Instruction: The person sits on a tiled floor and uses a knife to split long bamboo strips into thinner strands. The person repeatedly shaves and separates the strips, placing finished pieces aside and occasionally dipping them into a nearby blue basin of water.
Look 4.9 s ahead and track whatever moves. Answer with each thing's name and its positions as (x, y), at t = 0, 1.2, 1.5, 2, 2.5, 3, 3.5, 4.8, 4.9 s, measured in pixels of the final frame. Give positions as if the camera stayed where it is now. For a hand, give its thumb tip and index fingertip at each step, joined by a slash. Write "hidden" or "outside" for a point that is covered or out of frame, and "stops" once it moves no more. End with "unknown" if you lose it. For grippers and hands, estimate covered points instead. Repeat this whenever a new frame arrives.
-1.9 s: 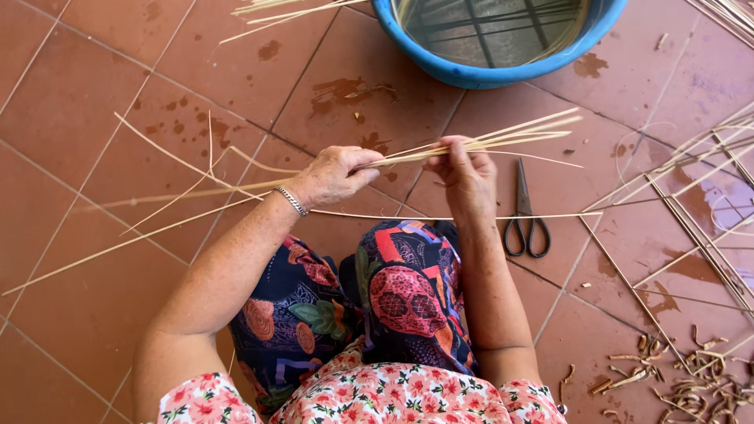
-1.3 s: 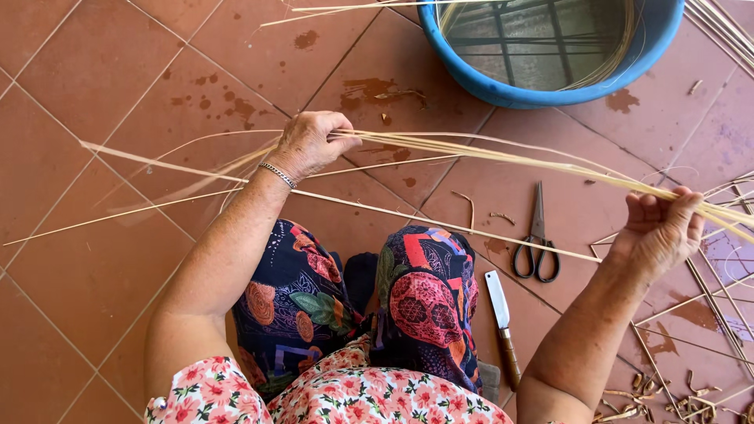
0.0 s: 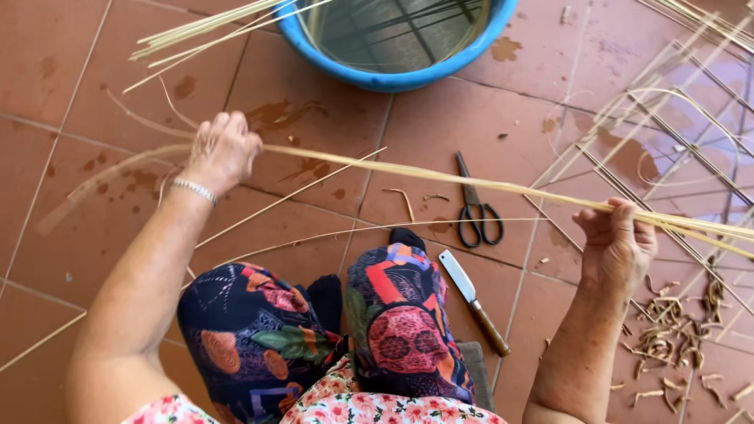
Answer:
bundle of thin bamboo strands: (342, 160) outside outside (228, 18) stops
long flat bamboo strip: (295, 243) (295, 243) (295, 243) (295, 243) (323, 224) (311, 212) (272, 239) (283, 203) (275, 190)
wooden-handled knife: (472, 300) (472, 300) (472, 300) (472, 300) (472, 300) (472, 300) (472, 300) (479, 187) (465, 175)
left hand: (252, 151)/(250, 157) (263, 67)/(259, 68) (265, 67)/(264, 60) (307, 175)/(306, 174) (334, 223)/(328, 216) (323, 212)/(322, 212) (275, 232)/(274, 232) (314, 185)/(314, 185) (302, 180)/(303, 178)
right hand: (633, 204)/(618, 200) (478, 64)/(467, 67) (451, 157)/(443, 160) (451, 221)/(450, 225) (488, 275)/(500, 276) (494, 236)/(498, 237) (468, 277)/(485, 255) (456, 179)/(450, 168) (440, 167)/(435, 152)

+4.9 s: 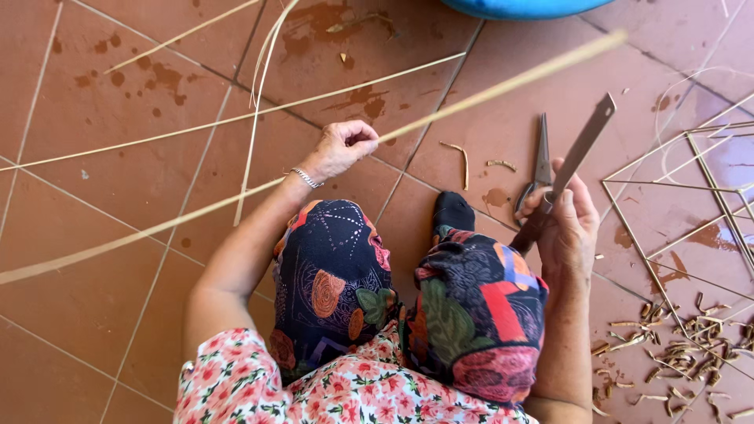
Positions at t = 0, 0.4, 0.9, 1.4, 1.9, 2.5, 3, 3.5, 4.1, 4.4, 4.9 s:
long flat bamboo strip: (348, 151) (443, 369) outside hidden hidden hidden hidden hidden outside hidden hidden
wooden-handled knife: (561, 183) (634, 156) (653, 186) (544, 219) (628, 213) (571, 220) (613, 211) outside (554, 245) (574, 228) (561, 235)
left hand: (377, 145)/(378, 143) (420, 149)/(423, 108) (400, 162)/(402, 159) (418, 183)/(423, 179) (365, 192)/(366, 201) (427, 200)/(430, 201) (396, 202)/(400, 203) (362, 194)/(366, 196) (401, 186)/(401, 181) (401, 186)/(401, 180) (443, 179)/(454, 169)
right hand: (567, 189)/(558, 163) (642, 139)/(602, 119) (642, 180)/(629, 124) (527, 208)/(529, 157) (599, 191)/(618, 151) (553, 206)/(569, 179) (590, 194)/(607, 165) (729, 181)/(740, 157) (550, 228)/(536, 152) (567, 208)/(594, 144) (564, 212)/(546, 154)

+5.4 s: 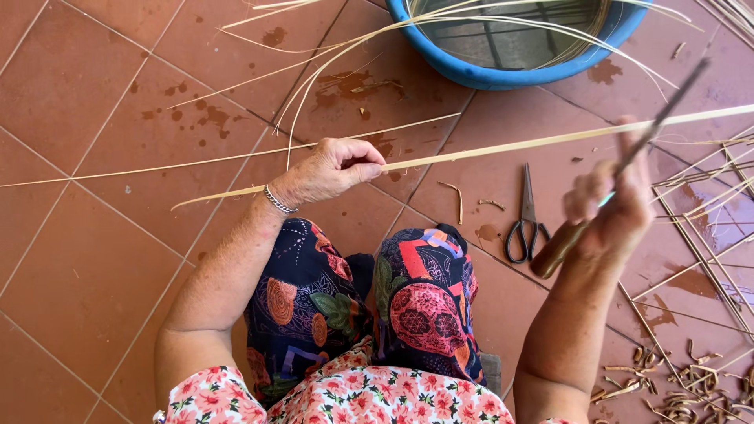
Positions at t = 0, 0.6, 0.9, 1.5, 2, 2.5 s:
long flat bamboo strip: (471, 153) (496, 154) (506, 152) (507, 167) (492, 172) (476, 168)
wooden-handled knife: (615, 183) (448, 207) (486, 194) (463, 203) (509, 191) (541, 187)
left hand: (380, 174)/(384, 173) (419, 177)/(429, 168) (411, 182)/(418, 179) (401, 179)/(402, 176) (377, 180)/(376, 180) (344, 174)/(346, 174)
right hand: (627, 168)/(617, 133) (449, 200)/(448, 163) (488, 190)/(491, 156) (466, 198)/(469, 165) (514, 184)/(512, 172) (550, 177)/(550, 169)

